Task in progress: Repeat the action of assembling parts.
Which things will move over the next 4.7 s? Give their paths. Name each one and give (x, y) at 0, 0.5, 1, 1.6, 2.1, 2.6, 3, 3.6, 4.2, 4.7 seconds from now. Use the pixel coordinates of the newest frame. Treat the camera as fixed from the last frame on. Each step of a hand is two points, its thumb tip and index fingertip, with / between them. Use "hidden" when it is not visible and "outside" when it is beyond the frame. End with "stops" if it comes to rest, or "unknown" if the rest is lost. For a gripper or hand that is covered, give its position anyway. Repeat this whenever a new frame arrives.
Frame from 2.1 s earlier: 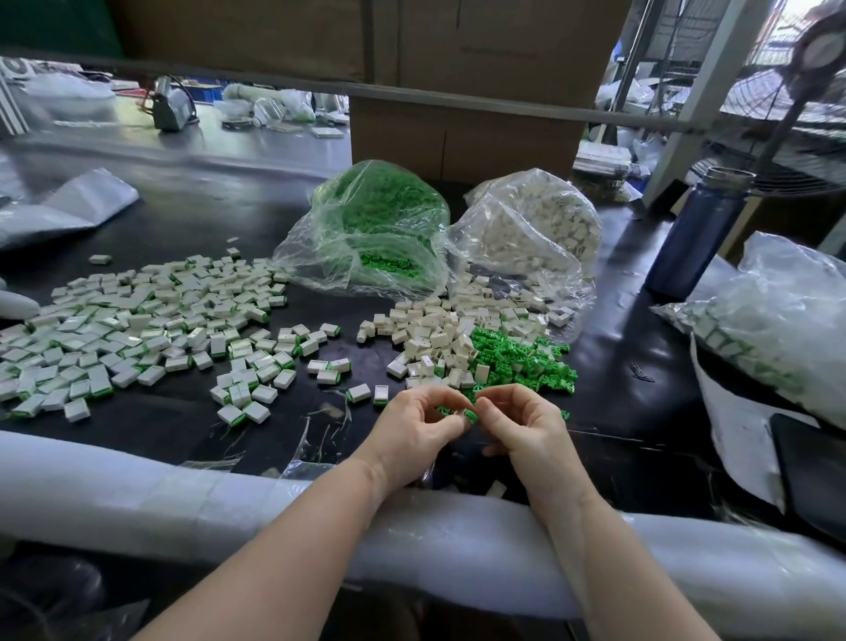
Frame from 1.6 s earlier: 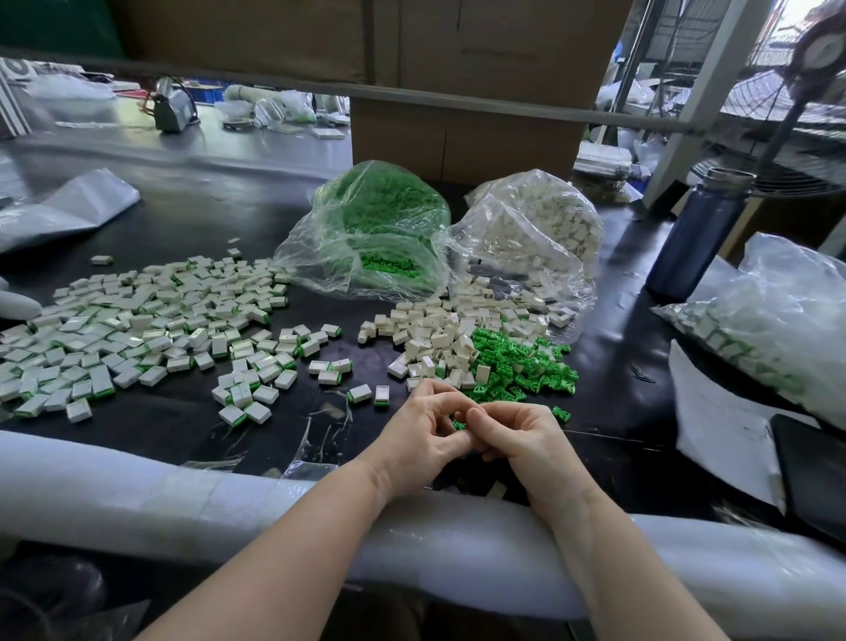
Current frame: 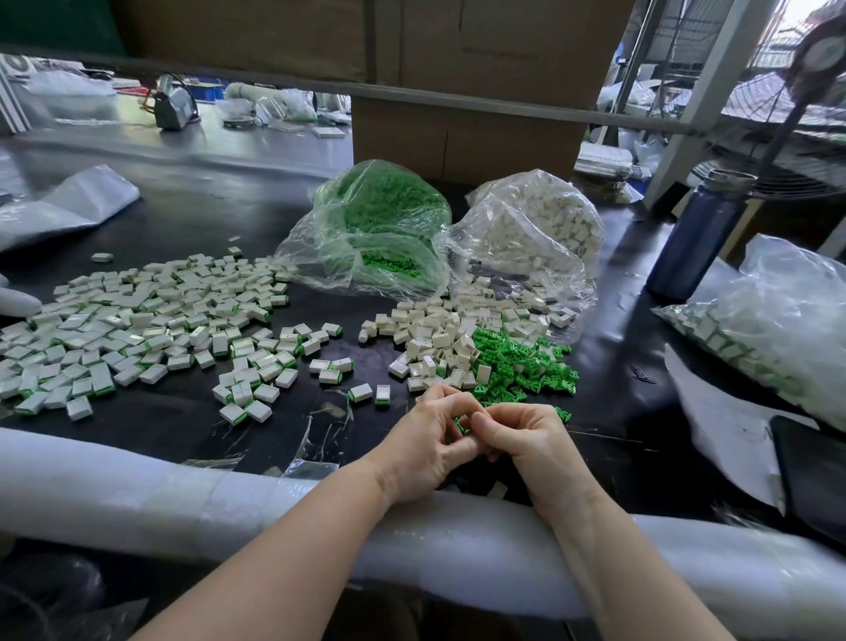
white and green assembled block: (463, 424) (462, 424) (462, 424) (462, 424) (462, 424) (462, 424) (462, 425) (461, 425) (462, 424) (470, 407)
left hand: (485, 434)/(490, 431) (487, 436)/(490, 431) (487, 433)/(490, 429) (489, 436)/(491, 431) (488, 436)/(492, 431) (487, 436)/(493, 430) (488, 433)/(489, 431) (490, 437)/(492, 433) (488, 438)/(492, 433) (474, 411)/(478, 407)
right hand: (464, 420)/(458, 433) (464, 420)/(461, 437) (464, 419)/(459, 433) (464, 419)/(461, 432) (464, 421)/(461, 434) (464, 421)/(462, 435) (462, 417)/(456, 428) (462, 420)/(462, 435) (464, 420)/(466, 437) (481, 396)/(471, 396)

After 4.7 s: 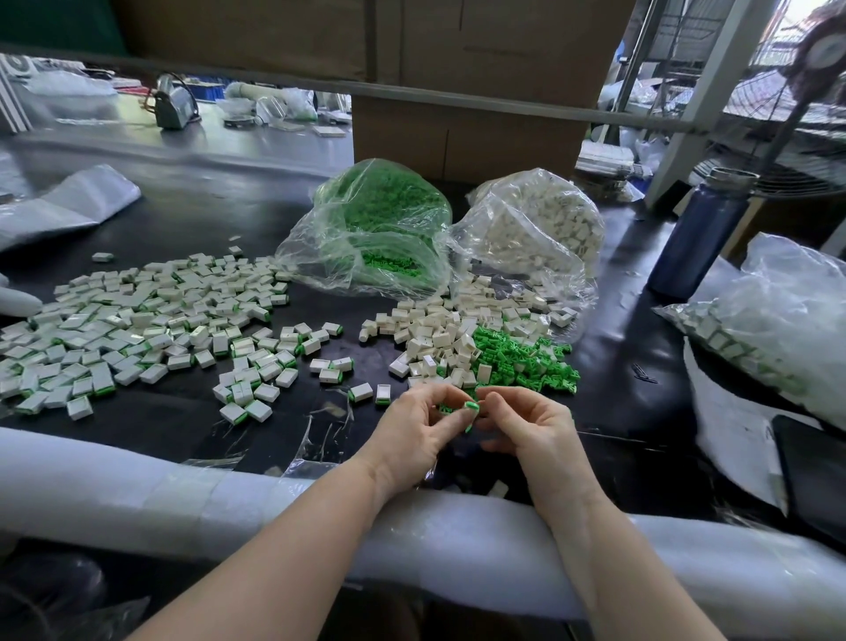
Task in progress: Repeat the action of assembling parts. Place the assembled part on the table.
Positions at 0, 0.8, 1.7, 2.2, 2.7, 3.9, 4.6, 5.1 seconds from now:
white and green assembled block: (471, 407) (473, 415) (356, 375) stops
white and green assembled block: (382, 394) (382, 394) (332, 385) stops
white plastic block: hidden hidden (424, 404) (426, 405) (433, 409) (450, 401) (465, 412) (468, 417)
left hand: (475, 410)/(479, 407) (472, 416)/(477, 410) (399, 383)/(377, 354) (426, 387)/(409, 380) (426, 392)/(427, 393) (445, 401)/(462, 388) (470, 412)/(469, 411) (467, 410)/(477, 411)
right hand: (481, 395)/(472, 395) (478, 404)/(482, 414) (488, 405)/(490, 416) (457, 417)/(462, 412) (483, 403)/(479, 411) (481, 409)/(477, 405) (481, 407)/(478, 404) (475, 415)/(475, 414)

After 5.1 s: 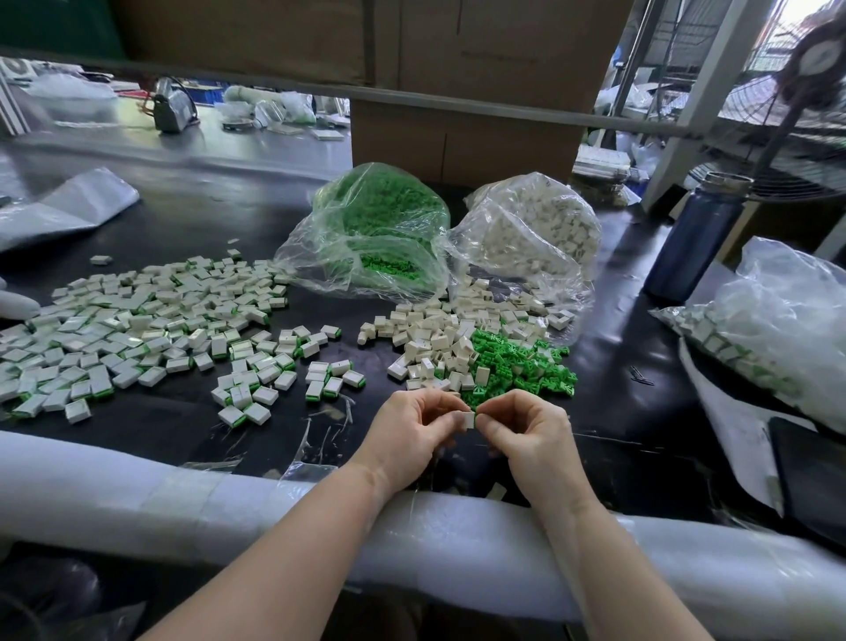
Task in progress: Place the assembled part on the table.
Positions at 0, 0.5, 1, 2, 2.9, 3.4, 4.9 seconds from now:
white plastic block: (467, 419) (467, 432) (467, 438) (463, 423) (466, 413) (467, 416) (469, 420)
left hand: (465, 413)/(475, 414) (468, 426)/(479, 429) (469, 430)/(478, 432) (460, 416)/(470, 419) (469, 414)/(470, 408) (468, 410)/(473, 414) (471, 417)/(477, 413)
right hand: (473, 418)/(473, 416) (469, 436)/(481, 430) (469, 444)/(480, 435) (469, 417)/(472, 437) (479, 407)/(476, 415) (475, 412)/(475, 423) (474, 413)/(474, 423)

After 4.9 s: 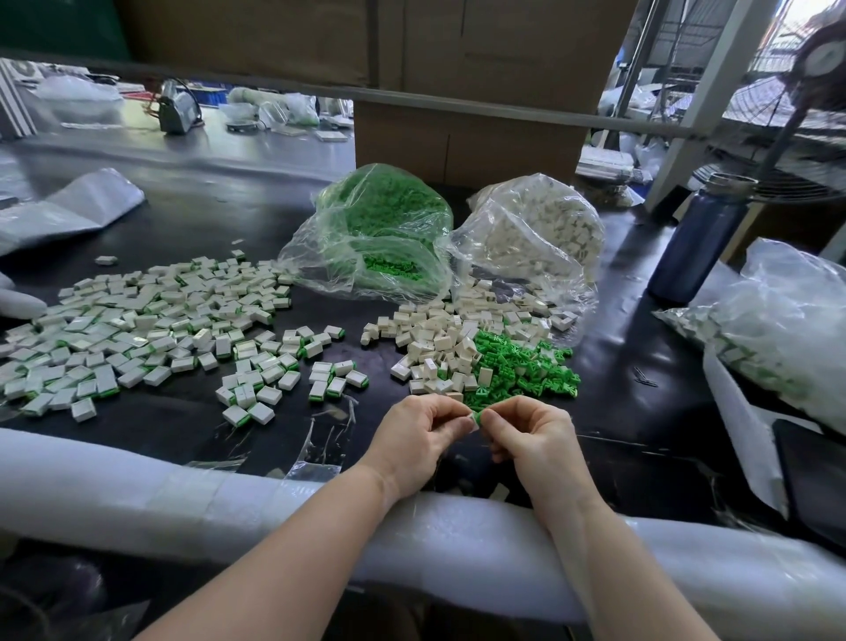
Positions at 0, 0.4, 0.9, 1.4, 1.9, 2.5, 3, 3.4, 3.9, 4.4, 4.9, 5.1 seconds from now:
left hand: (474, 417)/(480, 414) (473, 423)/(475, 419) (475, 417)/(481, 418) (479, 422)/(485, 417) (488, 429)/(495, 422) (480, 435)/(487, 427) (482, 438)/(488, 434) (485, 438)/(490, 433) (483, 437)/(490, 434) (483, 440)/(491, 434) (485, 427)/(488, 421) (480, 422)/(483, 421)
right hand: (477, 413)/(477, 424) (470, 424)/(474, 438) (468, 422)/(476, 427) (471, 402)/(454, 423) (472, 409)/(459, 418) (466, 416)/(454, 432) (467, 416)/(456, 437) (467, 416)/(457, 437) (468, 414)/(456, 435) (469, 415)/(458, 434) (477, 397)/(455, 424) (478, 408)/(470, 412)

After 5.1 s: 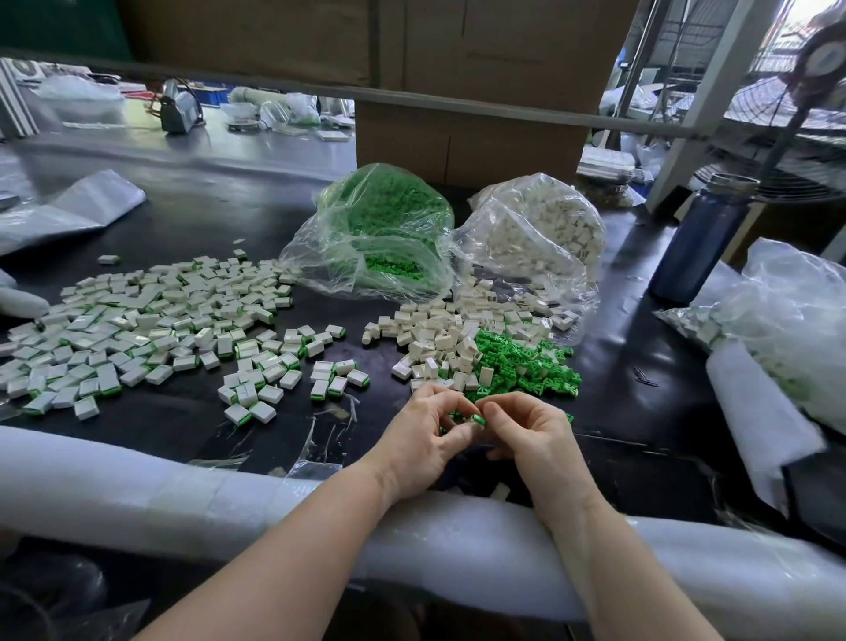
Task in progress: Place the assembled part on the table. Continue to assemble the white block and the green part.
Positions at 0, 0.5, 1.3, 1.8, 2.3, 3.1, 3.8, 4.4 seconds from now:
white plastic block: (476, 420) (474, 419) (388, 387) (366, 386) (345, 386) stops
small green plastic clip: (478, 420) (475, 417) hidden hidden (345, 392) stops
white plastic block: hidden hidden (454, 398) (454, 398) (454, 398) (446, 405) (455, 411) (461, 420)
small green plastic clip: hidden hidden hidden hidden hidden (465, 430) (483, 416) (486, 415)
left hand: (481, 421)/(484, 420) (481, 419)/(481, 421) (402, 377)/(402, 362) (386, 386)/(361, 368) (433, 398)/(457, 361) (431, 399)/(440, 398) (463, 405)/(464, 398) (466, 418)/(470, 402)
right hand: (479, 407)/(471, 411) (475, 412)/(475, 421) (491, 402)/(494, 414) (493, 403)/(493, 415) (479, 416)/(465, 393) (471, 421)/(470, 420) (490, 406)/(479, 405) (492, 410)/(486, 406)

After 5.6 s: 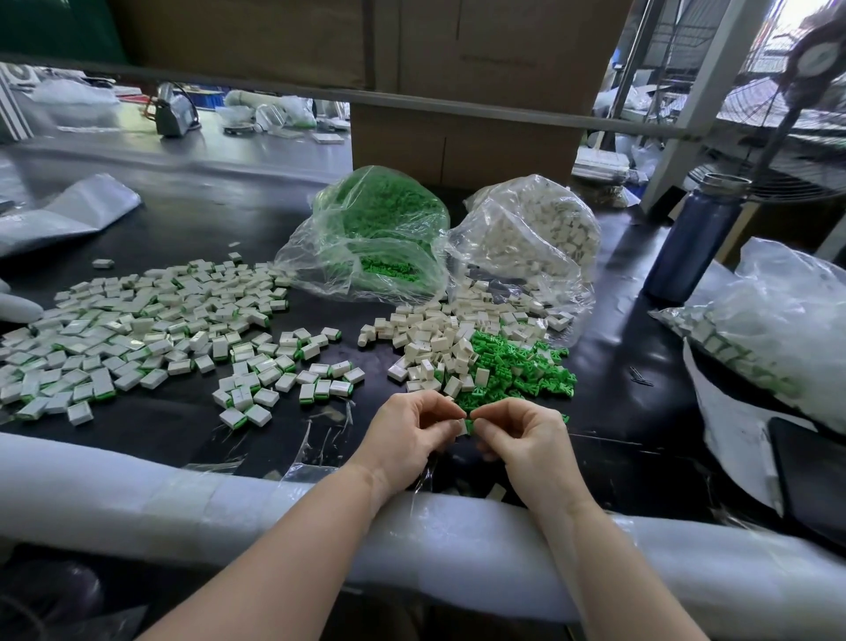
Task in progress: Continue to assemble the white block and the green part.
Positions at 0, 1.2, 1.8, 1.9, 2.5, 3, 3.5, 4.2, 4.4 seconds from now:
white plastic block: (461, 427) (463, 446) (457, 423) (458, 422) (463, 434) (464, 423) (467, 423) (468, 430) (471, 422)
left hand: (463, 423)/(468, 416) (467, 443)/(475, 442) (462, 422)/(467, 410) (461, 418)/(465, 414) (465, 432)/(471, 434) (475, 429)/(475, 409) (466, 416)/(472, 421) (467, 425)/(474, 428) (473, 421)/(478, 421)
right hand: (469, 423)/(468, 420) (467, 449)/(472, 441) (468, 419)/(465, 427) (469, 418)/(465, 429) (467, 428)/(466, 444) (472, 421)/(472, 419) (471, 416)/(470, 426) (467, 424)/(467, 437) (471, 416)/(473, 426)

